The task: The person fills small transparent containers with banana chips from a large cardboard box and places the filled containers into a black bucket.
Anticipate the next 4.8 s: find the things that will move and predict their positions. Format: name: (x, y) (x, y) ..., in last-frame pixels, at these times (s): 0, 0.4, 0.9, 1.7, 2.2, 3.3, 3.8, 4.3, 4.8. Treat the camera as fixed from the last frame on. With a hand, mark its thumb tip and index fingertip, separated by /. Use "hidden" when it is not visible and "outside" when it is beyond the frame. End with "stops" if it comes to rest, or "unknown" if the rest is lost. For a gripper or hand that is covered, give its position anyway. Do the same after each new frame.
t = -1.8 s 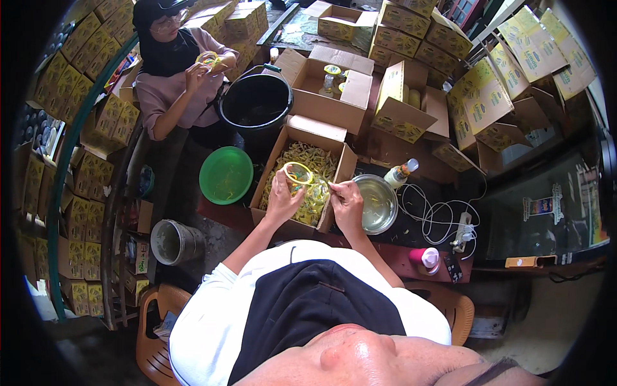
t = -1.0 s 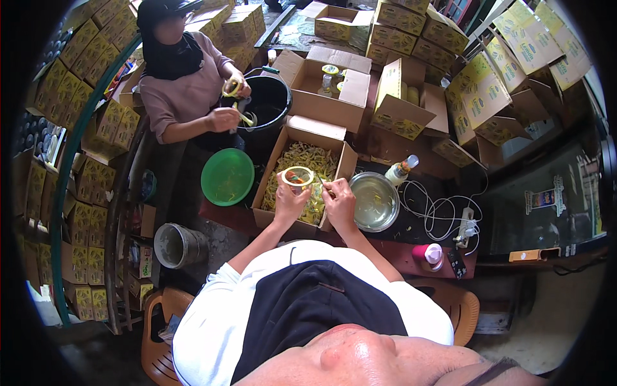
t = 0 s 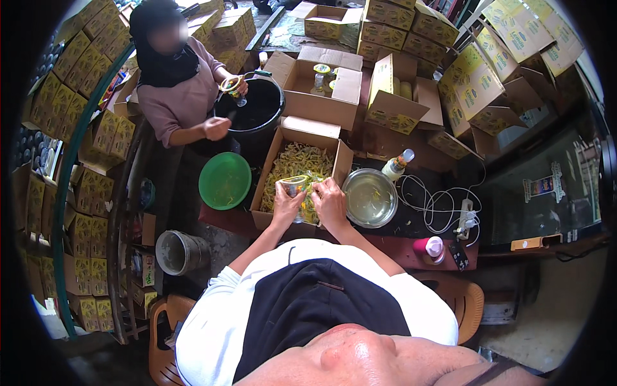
clear plastic cup with yellow rim: (294, 187) (298, 181) (305, 182) (308, 189) (311, 191) (293, 172) (297, 183) (312, 196) (316, 203)
small metal knife: (312, 186) (319, 179) (322, 184) (317, 182) (329, 182) (337, 207) hidden hidden hidden
left hand: (305, 191)/(292, 184) (301, 185)/(287, 168) (297, 185)/(296, 187) (303, 194)/(305, 192) (305, 199)/(308, 195) (276, 174)/(284, 174) (285, 178)/(295, 176) (303, 181)/(308, 185) (302, 185)/(306, 189)
right hand: (315, 192)/(315, 186) (322, 191)/(323, 186) (324, 191)/(324, 185) (322, 194)/(322, 187) (329, 186)/(330, 183) (341, 214)/(342, 209) (342, 217)/(346, 211) (319, 181)/(316, 182) (321, 178)/(320, 182)

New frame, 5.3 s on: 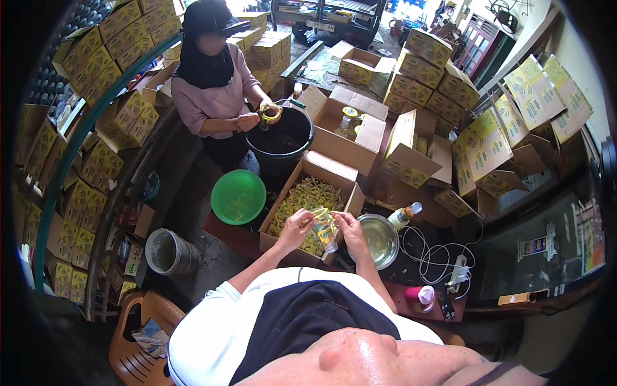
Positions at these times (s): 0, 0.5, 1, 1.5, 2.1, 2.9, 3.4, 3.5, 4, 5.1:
clear plastic cup with yellow rim: (325, 230) (314, 221) (296, 222) (294, 227) (302, 227) (304, 226) (306, 227) (309, 227) (308, 227) (312, 217)
small metal knife: hidden hidden (345, 265) (345, 265) (342, 266) hidden hidden hidden (351, 272) (357, 233)
left hand: (315, 221)/(314, 220) (319, 230)/(307, 201) (303, 234)/(293, 204) (301, 238)/(293, 212) (306, 239)/(299, 209) (307, 239)/(302, 210) (309, 240)/(304, 211) (311, 240)/(306, 211) (313, 239)/(306, 211) (314, 231)/(316, 226)
right hand: (336, 217)/(332, 214) (329, 222)/(324, 220) (360, 238)/(359, 233) (376, 264)/(379, 258) (345, 272)/(349, 272) (344, 269)/(350, 274) (346, 269)/(349, 271) (348, 269)/(351, 270) (356, 273)/(355, 274) (355, 232)/(358, 228)

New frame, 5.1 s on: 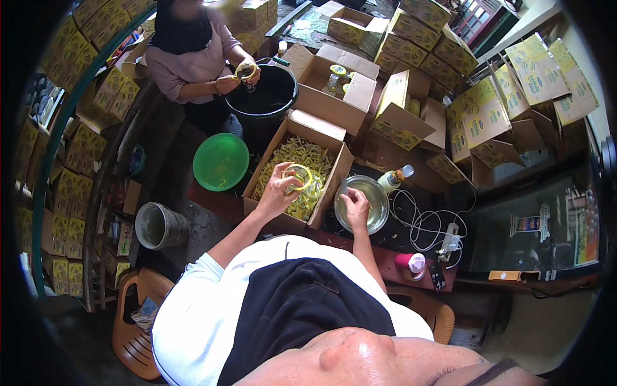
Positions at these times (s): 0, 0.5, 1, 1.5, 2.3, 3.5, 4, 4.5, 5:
clear plastic cup with yellow rim: (296, 179) (298, 188) (306, 197) (309, 198) (300, 199) (299, 186) stops
small metal knife: (345, 196) (317, 188) (320, 184) (329, 184) (340, 184) (320, 181) (317, 183) (314, 186) (343, 185)
right hand: (343, 194)/(347, 190) (317, 196)/(318, 191) (319, 187)/(320, 182) (320, 189)/(321, 184) (343, 193)/(343, 190) (320, 186)/(321, 183) (315, 190)/(316, 184) (317, 194)/(318, 189) (343, 190)/(344, 189)

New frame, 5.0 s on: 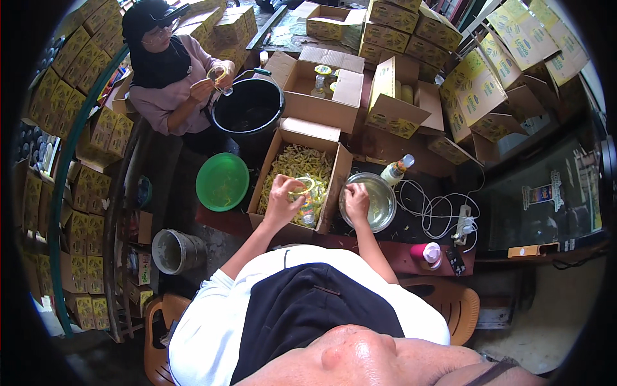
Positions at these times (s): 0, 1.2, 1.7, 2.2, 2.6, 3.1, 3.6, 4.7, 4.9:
clear plastic cup with yellow rim: (304, 198) (300, 177) (298, 181) (298, 194) (292, 186) (312, 196) (318, 202) (314, 200) (313, 198)
small metal knife: (345, 186) (335, 180) (317, 187) (345, 182) (358, 210) (347, 185) hidden hidden (330, 192)
left hand: (306, 197)/(303, 186) (314, 187)/(295, 160) (302, 190)/(291, 163) (306, 190)/(292, 171) (279, 170)/(293, 174) (304, 188)/(302, 188) (312, 208)/(316, 201) (310, 205)/(311, 202) (299, 193)/(298, 195)
right hand: (348, 190)/(348, 189) (340, 188)/(339, 181) (325, 195)/(323, 189) (347, 190)/(349, 185) (361, 213)/(363, 210) (348, 192)/(350, 186) (330, 196)/(328, 195) (328, 198)/(328, 201) (329, 201)/(329, 199)

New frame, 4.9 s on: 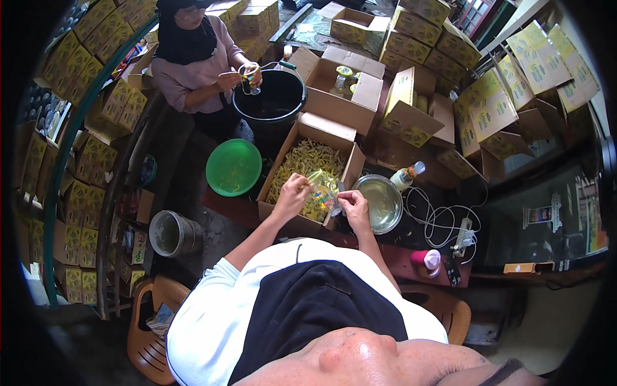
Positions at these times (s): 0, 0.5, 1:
right hand: (339, 198)/(339, 195) (347, 191)/(347, 186) (331, 191)/(331, 184)

